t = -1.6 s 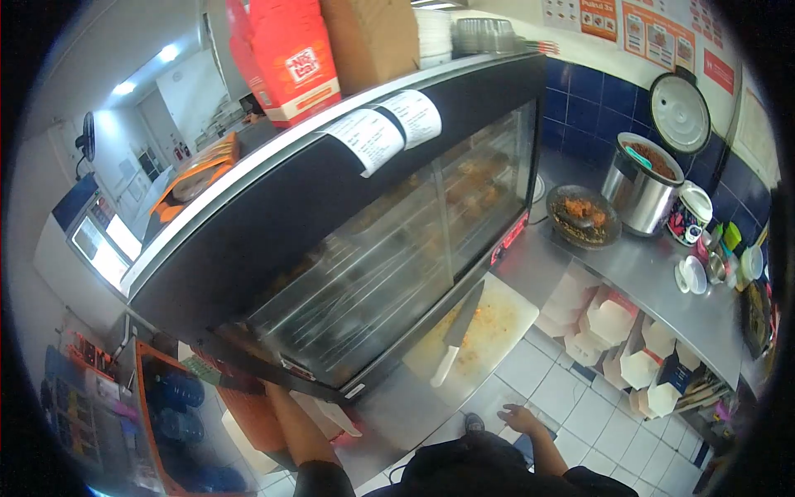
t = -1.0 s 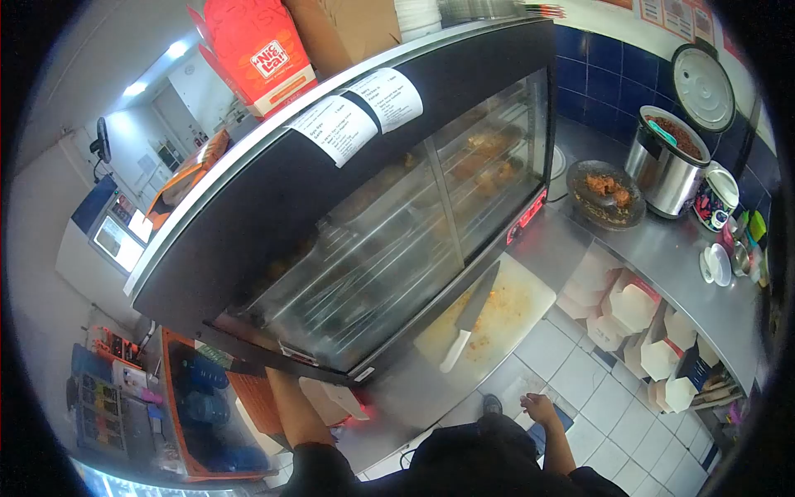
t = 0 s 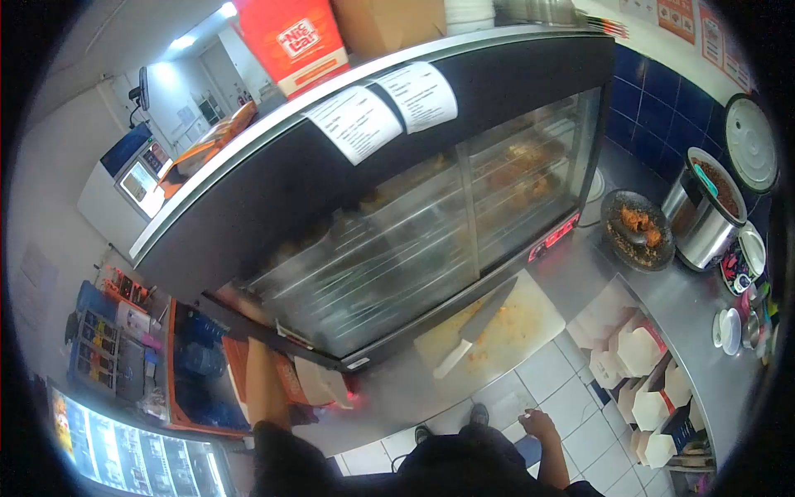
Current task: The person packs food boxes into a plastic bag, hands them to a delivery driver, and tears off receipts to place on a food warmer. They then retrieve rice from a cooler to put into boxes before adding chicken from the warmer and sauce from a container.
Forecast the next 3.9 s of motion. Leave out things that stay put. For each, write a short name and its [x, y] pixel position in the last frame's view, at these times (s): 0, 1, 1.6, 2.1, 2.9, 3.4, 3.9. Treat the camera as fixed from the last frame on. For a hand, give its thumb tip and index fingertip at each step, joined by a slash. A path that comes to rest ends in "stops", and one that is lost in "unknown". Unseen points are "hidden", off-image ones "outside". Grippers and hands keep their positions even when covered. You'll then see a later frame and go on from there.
yellow and white food box: hidden [462, 392] [701, 413] [709, 330] [677, 291] stops
yellow and white food box: hidden [454, 386] [699, 417] [723, 376] [687, 322] [687, 322] [694, 311]
left hand: [259, 280]/[255, 276] [448, 477]/[443, 472] [711, 411]/[701, 419] [722, 327]/[712, 332] [679, 318]/[675, 307] [659, 334]/[653, 357] [680, 321]/[684, 332]
right hand: [519, 415]/[527, 408] [474, 495]/[534, 434] [703, 447]/[693, 434] [738, 389]/[724, 387] [711, 337]/[699, 336] [695, 308]/[696, 292] [706, 401]/[712, 387]

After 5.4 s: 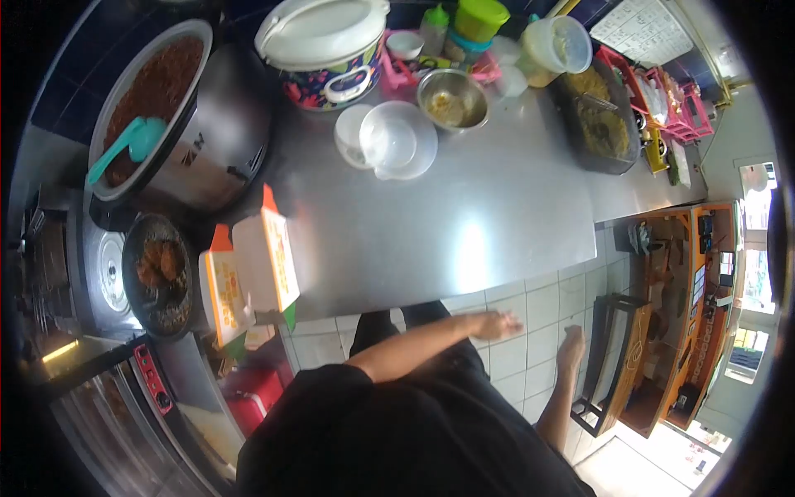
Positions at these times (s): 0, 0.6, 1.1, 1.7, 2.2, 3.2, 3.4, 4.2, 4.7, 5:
clear plastic bowl: [397, 140] [394, 143] [334, 179] [379, 147] stops
left hand: [516, 324]/[514, 315] [390, 160]/[363, 172] [342, 213]/[347, 212] [363, 173]/[368, 178] [309, 171]/[293, 169] [325, 150]/[312, 135] [402, 261]/[386, 243] outside/[283, 481] outside outside
right hand: [563, 329]/[566, 321] [497, 120]/[506, 99] [398, 155]/[393, 126] [441, 218]/[436, 192] [443, 238]/[440, 205] [439, 236]/[436, 208] [441, 234]/[440, 205] [306, 452]/[296, 436] outside outside

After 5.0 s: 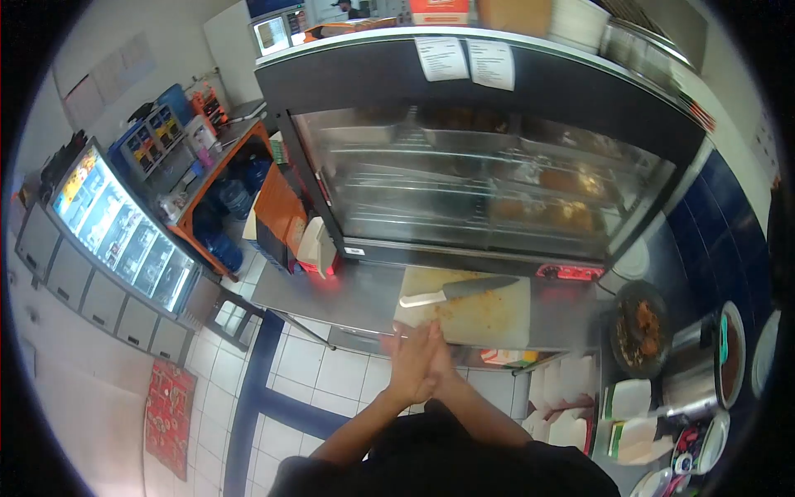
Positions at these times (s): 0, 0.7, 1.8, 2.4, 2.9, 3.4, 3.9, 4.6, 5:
red and white food box: [317, 247] [310, 232] [288, 215] [604, 476] [628, 482] [626, 448] hidden hidden hidden
left hand: [427, 364]/[415, 319] [319, 234]/[321, 231] [276, 238]/[283, 240] [463, 465]/[483, 434] [479, 432]/[486, 422] [377, 352]/[378, 352] outside [351, 470]/[356, 471] [340, 465]/[344, 465]
right hand: [439, 320]/[399, 320] [334, 247]/[334, 248] [302, 267]/[331, 235] [554, 492]/[570, 492] [594, 492]/[589, 492] [557, 320]/[568, 313] [538, 326]/[537, 309] [409, 435]/[411, 430] [358, 430]/[363, 426]

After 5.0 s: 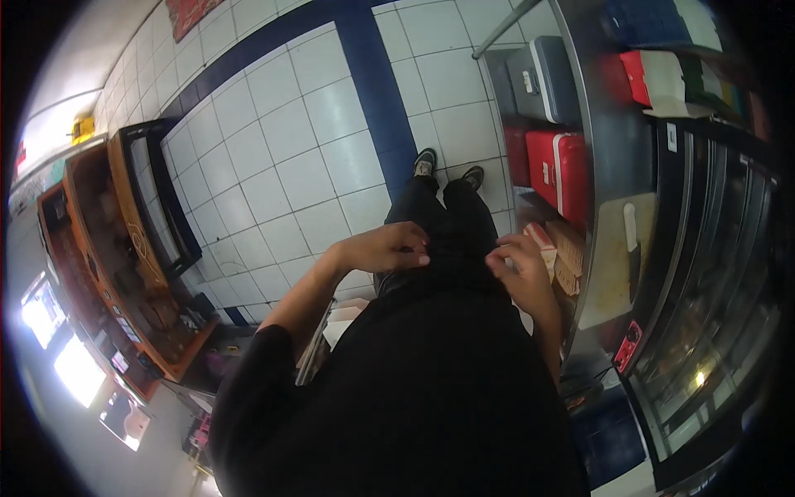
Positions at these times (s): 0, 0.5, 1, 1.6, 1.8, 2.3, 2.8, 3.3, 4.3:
left hand: [424, 263]/[422, 259] [430, 228]/[428, 236] [427, 239]/[428, 242] [380, 291]/[381, 286] [377, 283]/[379, 278] [374, 290]/[377, 288] [369, 300]/[379, 301] [379, 278]/[386, 285] [418, 211]/[414, 228]
right hand: [492, 260]/[496, 256] [476, 233]/[476, 235] [473, 236]/[478, 238] [472, 236]/[479, 239] [453, 240]/[460, 233] [395, 302]/[385, 284] [396, 321]/[388, 319] [427, 337]/[411, 321] [458, 243]/[462, 241]

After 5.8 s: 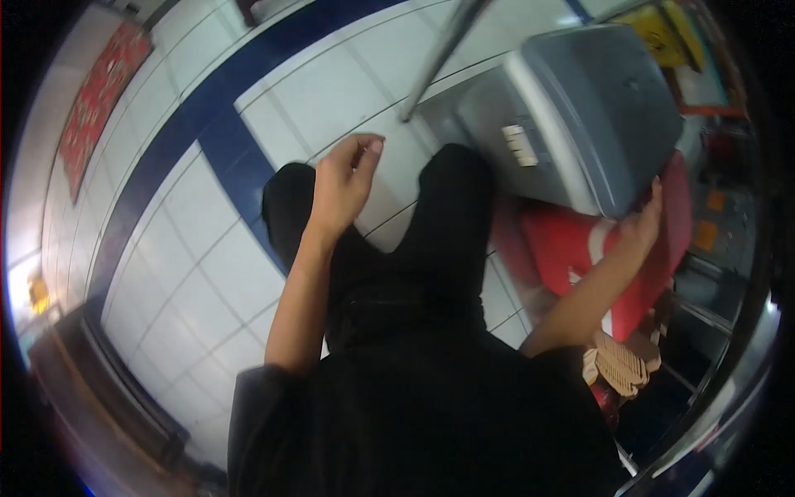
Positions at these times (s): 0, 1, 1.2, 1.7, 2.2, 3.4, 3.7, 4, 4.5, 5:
gray cooler lid: [599, 114] outside stops
wrapped rice portion: hidden hidden hidden hidden hidden [589, 145] [592, 144] [514, 185] [499, 198] [508, 197]
white plastic sheet: hidden [562, 102] [559, 97] hidden hidden hidden hidden [662, 99] stops
left hand: [377, 142]/[377, 138] [543, 124]/[538, 76] [486, 166]/[479, 128] [416, 201]/[411, 183] [426, 203]/[422, 191] [444, 212]/[442, 195] [553, 186]/[535, 136] [493, 146]/[500, 137] [507, 215]/[523, 189] [495, 213]/[513, 201]
right hand: [658, 173]/[649, 168] [566, 159]/[555, 135] [572, 149]/[572, 117] [621, 115]/[633, 96] [541, 127]/[536, 96] [624, 126]/[631, 104] [604, 170]/[603, 125] [535, 204]/[525, 160] [519, 199]/[496, 178] [558, 229]/[506, 166]

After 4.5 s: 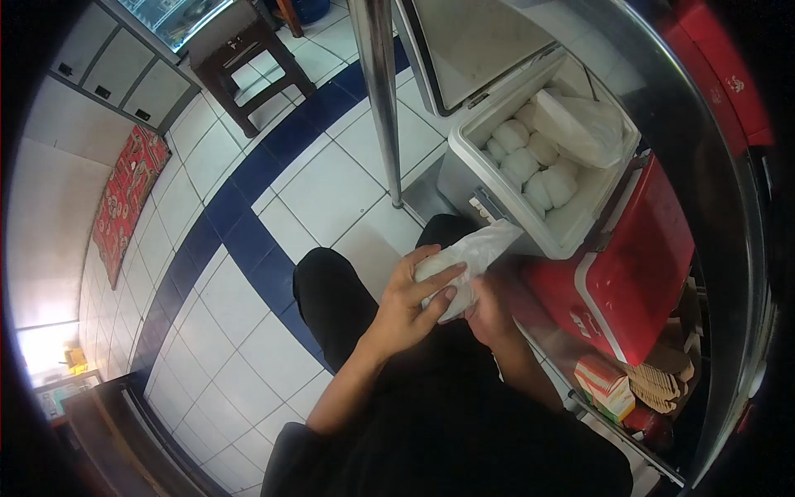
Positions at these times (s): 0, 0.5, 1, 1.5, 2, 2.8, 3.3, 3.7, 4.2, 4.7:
wrapped rice portion: [447, 278] [441, 281] [422, 278] [395, 273] [405, 287] [384, 280] [395, 280] [330, 324] [286, 342] hidden
wrapped rice portion: [551, 186] [551, 186] [551, 186] [551, 186] [551, 186] [546, 189] [451, 273] [379, 311] [334, 329] hidden
wrapped rice portion: hidden hidden hidden hidden hidden hidden hidden [503, 139] [551, 146] outside
left hand: [451, 293]/[460, 268] [430, 297]/[447, 283] [406, 285]/[383, 243] [403, 282]/[371, 260] [414, 290]/[386, 254] [345, 270]/[381, 258] [357, 262]/[418, 241] [298, 313]/[356, 281] [258, 333]/[300, 307] outside/[547, 478]
right hand: [468, 274]/[452, 258] [478, 302]/[447, 250] [451, 256]/[435, 248] [418, 304]/[420, 254] [423, 281]/[412, 270] [547, 192]/[551, 158] [460, 267]/[468, 212] [497, 135]/[509, 119] [576, 133]/[545, 132] [666, 467]/[635, 464]

